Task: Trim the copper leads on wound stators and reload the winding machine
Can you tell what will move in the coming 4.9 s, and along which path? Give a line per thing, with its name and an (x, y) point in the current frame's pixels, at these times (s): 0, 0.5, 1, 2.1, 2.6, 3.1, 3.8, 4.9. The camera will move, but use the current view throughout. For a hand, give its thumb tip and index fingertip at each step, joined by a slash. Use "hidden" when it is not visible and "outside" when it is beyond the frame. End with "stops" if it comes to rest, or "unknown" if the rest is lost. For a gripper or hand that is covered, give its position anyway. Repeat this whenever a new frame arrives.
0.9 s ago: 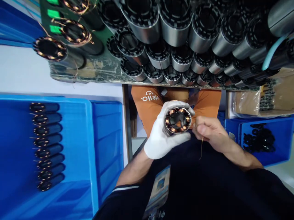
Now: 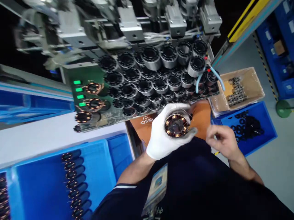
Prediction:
copper-wound stator: (177, 125) (204, 130) (178, 156) (175, 146) (180, 145) (148, 155) (111, 167) (110, 113)
copper-wound stator: (96, 105) (96, 105) (96, 105) (96, 105) (96, 105) (96, 105) (100, 102) (148, 146)
left hand: (199, 132)/(187, 110) (216, 131)/(203, 116) (192, 152)/(185, 145) (183, 158)/(175, 144) (183, 144)/(182, 143) unknown
right hand: (203, 143)/(207, 146) (204, 119)/(205, 120) (195, 144)/(188, 147) (176, 146)/(190, 149) (191, 157)/(198, 150) (191, 162)/(197, 148) (81, 107)/(94, 108) (161, 150)/(140, 151)

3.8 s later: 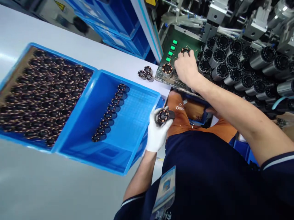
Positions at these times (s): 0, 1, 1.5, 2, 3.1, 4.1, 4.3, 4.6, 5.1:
copper-wound stator: (164, 117) (184, 79) stops
copper-wound stator: (182, 67) (218, 121) (230, 126) (228, 119) (221, 116) (228, 132) (229, 136) (247, 137) (254, 134)
left hand: (173, 120)/(163, 109) (232, 140)/(229, 101) (244, 138)/(236, 122) (243, 131)/(236, 111) (232, 121)/(226, 115) (224, 135)/(228, 127) (221, 136)/(227, 129) (239, 150)/(249, 132) (238, 153)/(222, 138)
right hand: (173, 63)/(177, 69) (228, 131)/(219, 120) (261, 146)/(246, 146) (252, 144)/(243, 143) (239, 159)/(249, 169) (241, 129)/(232, 125) (234, 132)/(225, 125) (250, 136)/(253, 144) (253, 135)/(256, 147)

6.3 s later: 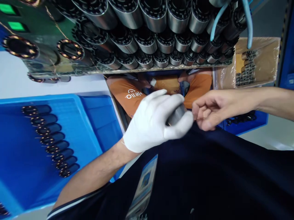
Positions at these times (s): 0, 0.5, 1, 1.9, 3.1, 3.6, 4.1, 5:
copper-wound stator: (176, 114) (113, 107) (15, 75) (35, 32) stops
copper-wound stator: outside outside outside (154, 103) (139, 97) (141, 93) (146, 99) (154, 108)
left hand: (180, 114)/(178, 112) (119, 106)/(117, 99) outside/(13, 64) (167, 123)/(148, 74) (170, 95)/(138, 72) (139, 88)/(155, 85) unknown
right hand: (195, 131)/(197, 123) (136, 96)/(131, 78) outside (154, 109)/(157, 109) (175, 119)/(179, 114) (171, 116)/(188, 121) (179, 135)/(192, 132) (182, 97)/(176, 94)

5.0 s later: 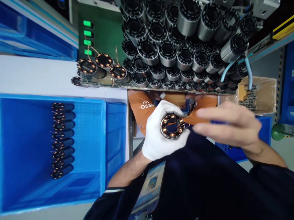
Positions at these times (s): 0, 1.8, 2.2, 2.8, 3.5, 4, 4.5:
copper-wound stator: (172, 126) (191, 135) (190, 133) (180, 123) (165, 122) (167, 128) (158, 131)
light-blue-handled cutting pliers: (239, 66) (239, 66) (239, 66) (239, 66) (212, 103) (193, 129) (186, 131)
left hand: (185, 129)/(181, 119) (193, 134)/(195, 131) (192, 132)/(197, 128) (191, 129)/(183, 121) (178, 123)/(169, 109) (190, 131)/(175, 114) (180, 134)/(163, 119)
right hand: (199, 123)/(196, 121) (201, 145)/(209, 145) (210, 149)/(208, 139) (244, 71)/(248, 69) unknown

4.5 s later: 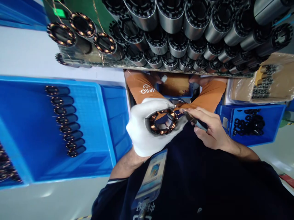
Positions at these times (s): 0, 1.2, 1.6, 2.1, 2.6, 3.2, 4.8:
copper-wound stator: (163, 122) (179, 112) (182, 114) (184, 112) (187, 113) (189, 115) (73, 155)
light-blue-handled cutting pliers: (195, 121) (195, 109) (209, 123) (206, 120) (202, 120) (206, 112) (177, 103)
left hand: (189, 125)/(170, 107) (191, 124)/(187, 114) (194, 127)/(192, 112) (191, 120)/(183, 109) (194, 121)/(188, 112) (199, 122)/(194, 116) (72, 138)/(66, 150)
right hand: (191, 131)/(180, 112) (183, 125)/(176, 111) (210, 125)/(190, 113) (205, 120)/(187, 107) (204, 120)/(190, 110) (202, 118)/(189, 106) (170, 112)/(173, 110)

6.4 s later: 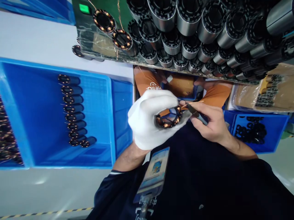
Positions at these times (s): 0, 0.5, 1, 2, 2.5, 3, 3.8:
copper-wound stator: (168, 117) (175, 107) (183, 113) (192, 112) (191, 113) (182, 126) (81, 137)
light-blue-handled cutting pliers: (197, 114) (186, 107) (206, 113) (211, 119) (212, 112) (190, 113) (182, 99)
left hand: (188, 114)/(178, 101) (183, 114)/(179, 99) (197, 129)/(194, 114) (200, 123)/(195, 114) (203, 119)/(200, 119) (180, 132)/(183, 130) (89, 130)/(86, 135)
right hand: (189, 116)/(178, 105) (175, 105)/(173, 107) (189, 129)/(185, 111) (212, 119)/(196, 106) (203, 120)/(193, 106) (185, 131)/(185, 124) (177, 108)/(183, 111)

